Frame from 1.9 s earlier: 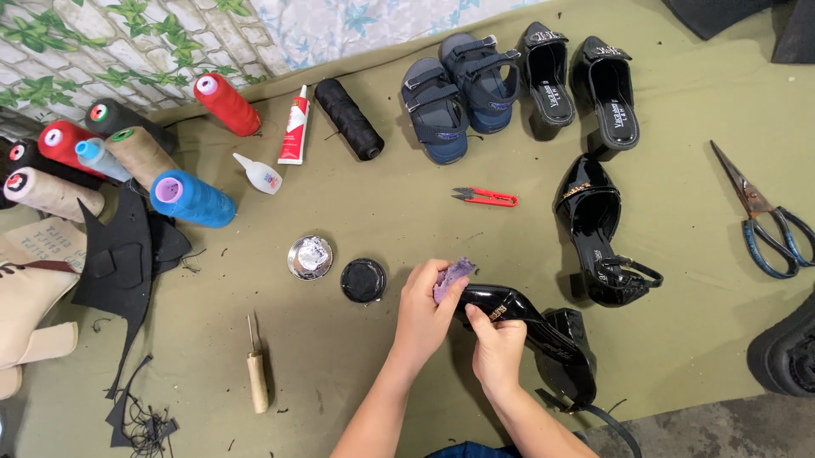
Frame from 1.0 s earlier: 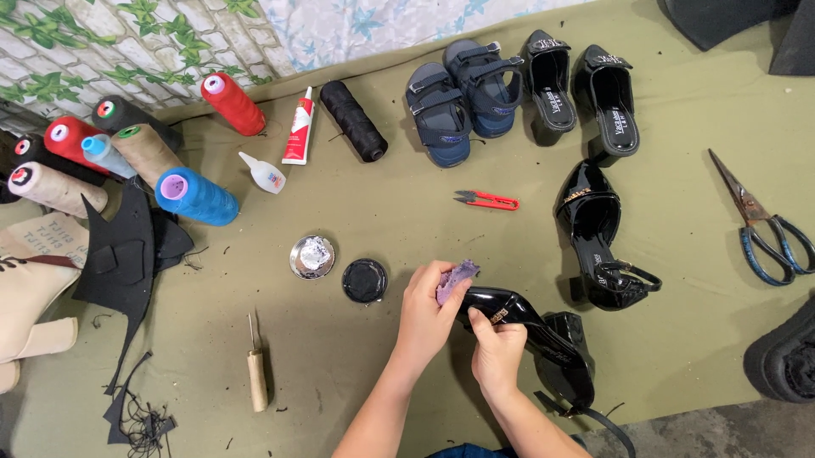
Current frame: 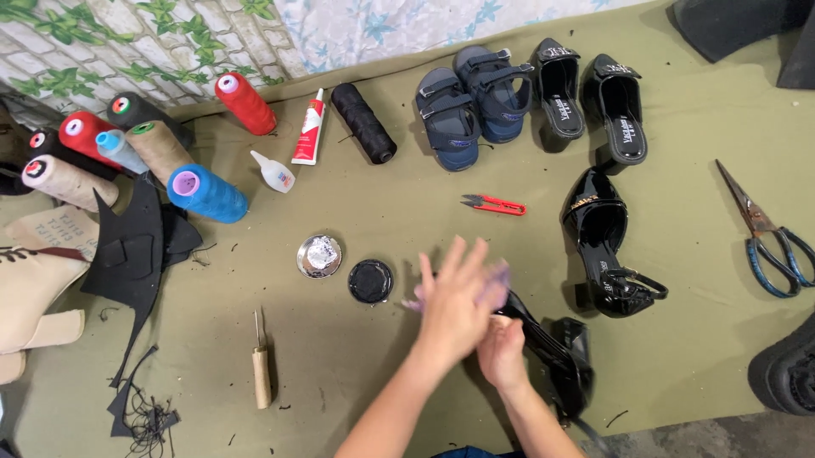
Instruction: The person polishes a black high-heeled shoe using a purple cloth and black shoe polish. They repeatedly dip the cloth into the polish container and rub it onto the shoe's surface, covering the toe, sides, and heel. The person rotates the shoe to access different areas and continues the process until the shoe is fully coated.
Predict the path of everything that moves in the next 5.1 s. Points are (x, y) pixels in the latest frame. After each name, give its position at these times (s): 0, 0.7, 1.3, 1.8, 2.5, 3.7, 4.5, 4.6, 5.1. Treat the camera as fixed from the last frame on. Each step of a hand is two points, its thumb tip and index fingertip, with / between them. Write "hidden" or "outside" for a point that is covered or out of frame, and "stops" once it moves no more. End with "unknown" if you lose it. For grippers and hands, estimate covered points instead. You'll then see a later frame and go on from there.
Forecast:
black ankle-strap high-heeled shoe: (541, 343) (561, 334) (538, 289) (548, 316) (523, 298) (501, 321) (514, 326) (519, 318) (513, 281)
purple cloth: (489, 282) (516, 285) (462, 285) (451, 236) (443, 304) (413, 224) (428, 245) (441, 262) (505, 315)
left hand: (489, 284)/(490, 251) (521, 287)/(525, 264) (469, 288)/(447, 247) (455, 237)/(465, 220) (445, 299)/(429, 268) (426, 220)/(424, 243) (423, 244)/(427, 222) (436, 256)/(440, 231) (541, 364)/(518, 313)
right hand: (517, 320)/(466, 291) (465, 349)/(461, 337) (540, 304)/(522, 292) (535, 322)/(508, 304) (551, 298)/(511, 291) (599, 425)/(577, 404) (551, 375)/(563, 331) (560, 363)/(568, 342) (576, 324)/(569, 329)

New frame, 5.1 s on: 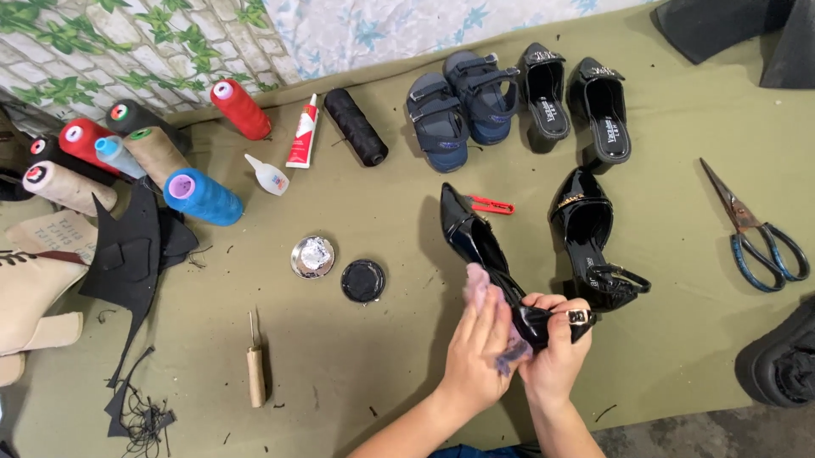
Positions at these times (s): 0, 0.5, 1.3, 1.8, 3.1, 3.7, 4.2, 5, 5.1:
black ankle-strap high-heeled shoe: (499, 274) (479, 276) (470, 276) (454, 273) (460, 264) stops
purple cloth: (490, 305) (450, 292) (446, 284) (441, 289) (349, 277) (262, 105) (227, 90) (345, 152) (361, 197)
left hand: (526, 352)/(502, 303) (458, 289)/(462, 306) (453, 283)/(456, 304) (437, 278)/(460, 302) (343, 274)/(359, 256) (253, 75)/(277, 54) (237, 58)/(282, 78) (294, 126)/(330, 115) (320, 170)/(350, 159)
right hand: (559, 313)/(554, 319) (480, 321)/(499, 320) (466, 318)/(465, 311) (456, 305)/(452, 286) (473, 335)/(473, 317) (355, 444)/(330, 402) unknown

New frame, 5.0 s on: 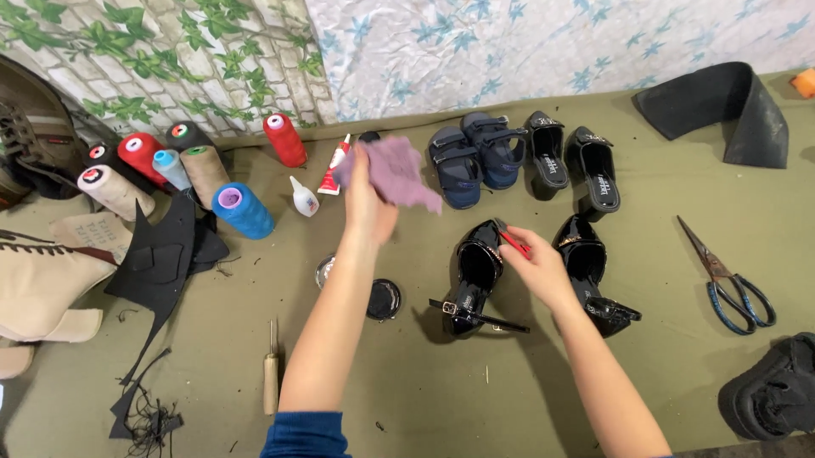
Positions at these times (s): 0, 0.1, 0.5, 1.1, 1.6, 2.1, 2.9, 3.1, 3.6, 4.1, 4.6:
black ankle-strap high-heeled shoe: (474, 280) (474, 280) (474, 280) (471, 285) (465, 301) (466, 296) (465, 299) (487, 316) (492, 318) (507, 320) (508, 328)
purple cloth: (392, 173) (402, 210) (473, 332) (396, 319) (348, 372) (360, 291) (336, 334) (384, 325) (423, 289) (441, 305) (452, 303)
left hand: (358, 147)/(381, 143) (376, 183)/(393, 180) (472, 313)/(482, 302) (400, 314)/(405, 330) (351, 374)/(351, 354) (358, 302)/(361, 288) (380, 298)/(384, 291) (375, 308)/(380, 300) (459, 299)/(472, 281) (477, 322)/(488, 322) (492, 322)/(507, 308)
right hand: (496, 254)/(504, 232) (475, 269)/(492, 233) (468, 255)/(472, 224) (482, 248)/(475, 224) (478, 263)/(463, 234) (484, 253)/(477, 237) (469, 270)/(478, 239) (480, 276)/(470, 246) (482, 274)/(472, 246) (486, 268)/(479, 245) (488, 278)/(473, 248)

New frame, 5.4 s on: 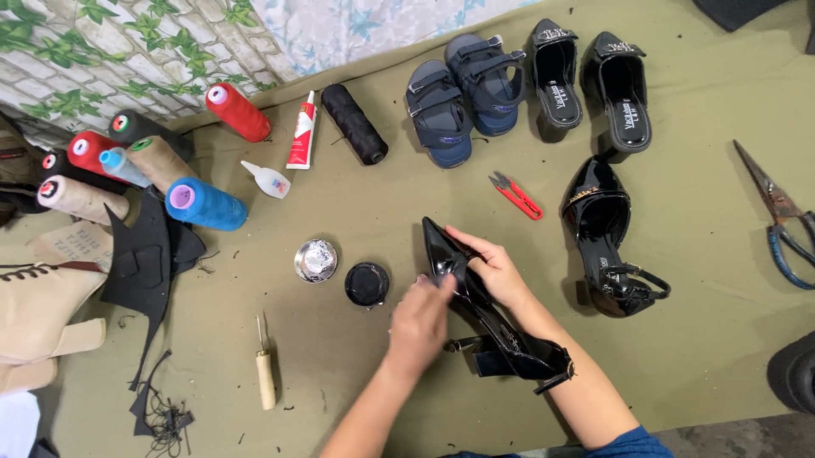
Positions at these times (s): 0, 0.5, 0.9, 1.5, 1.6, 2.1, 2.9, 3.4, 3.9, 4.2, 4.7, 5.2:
black ankle-strap high-heeled shoe: (488, 316) (498, 311) (490, 310) (478, 336) (479, 337) (478, 334) (477, 336) (476, 337) (476, 338) (477, 327) (473, 321) (474, 321)
purple cloth: (448, 275) (371, 335) (377, 332) (394, 329) (397, 328) (397, 324) (397, 318) (400, 334) (360, 351) (363, 350) (369, 349) (375, 347)
left hand: (437, 297)/(451, 280) (351, 309)/(358, 291) (360, 300)/(364, 290) (398, 308)/(408, 290) (393, 299)/(403, 281) (406, 311)/(415, 293) (390, 274)/(397, 261) (396, 287)/(405, 273) (410, 314)/(417, 297) (356, 312)/(361, 302) (359, 301)/(362, 292) (375, 307)/(384, 293)
right hand: (468, 261)/(449, 229) (470, 256)/(455, 223) (467, 259)/(451, 226) (445, 291)/(420, 271) (444, 292)/(419, 272) (444, 291)/(421, 270) (442, 294)/(418, 274) (440, 294)/(419, 271) (443, 294)/(421, 272) (448, 282)/(431, 253) (449, 275)/(434, 246) (449, 276)/(434, 247)

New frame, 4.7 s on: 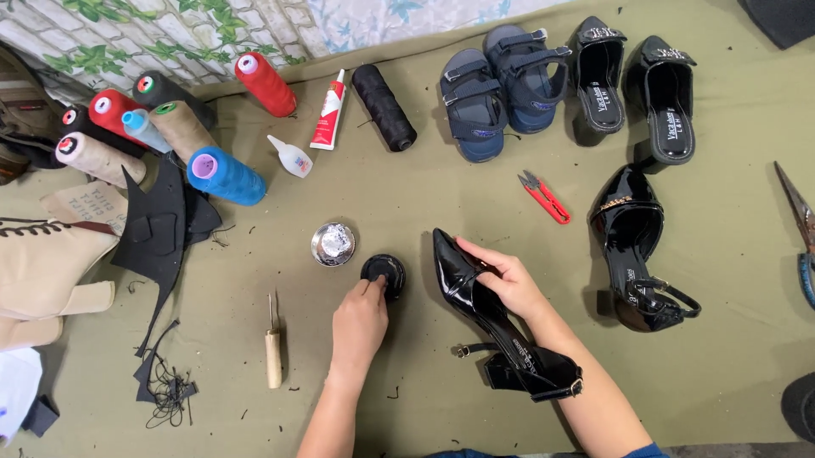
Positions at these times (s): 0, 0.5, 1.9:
purple cloth: (388, 341) (394, 341) (427, 304)
left hand: (377, 291)/(381, 282) (396, 299)/(407, 286) (435, 249)/(446, 244)
right hand: (472, 274)/(461, 243) (473, 275)/(460, 244) (476, 280)/(488, 220)

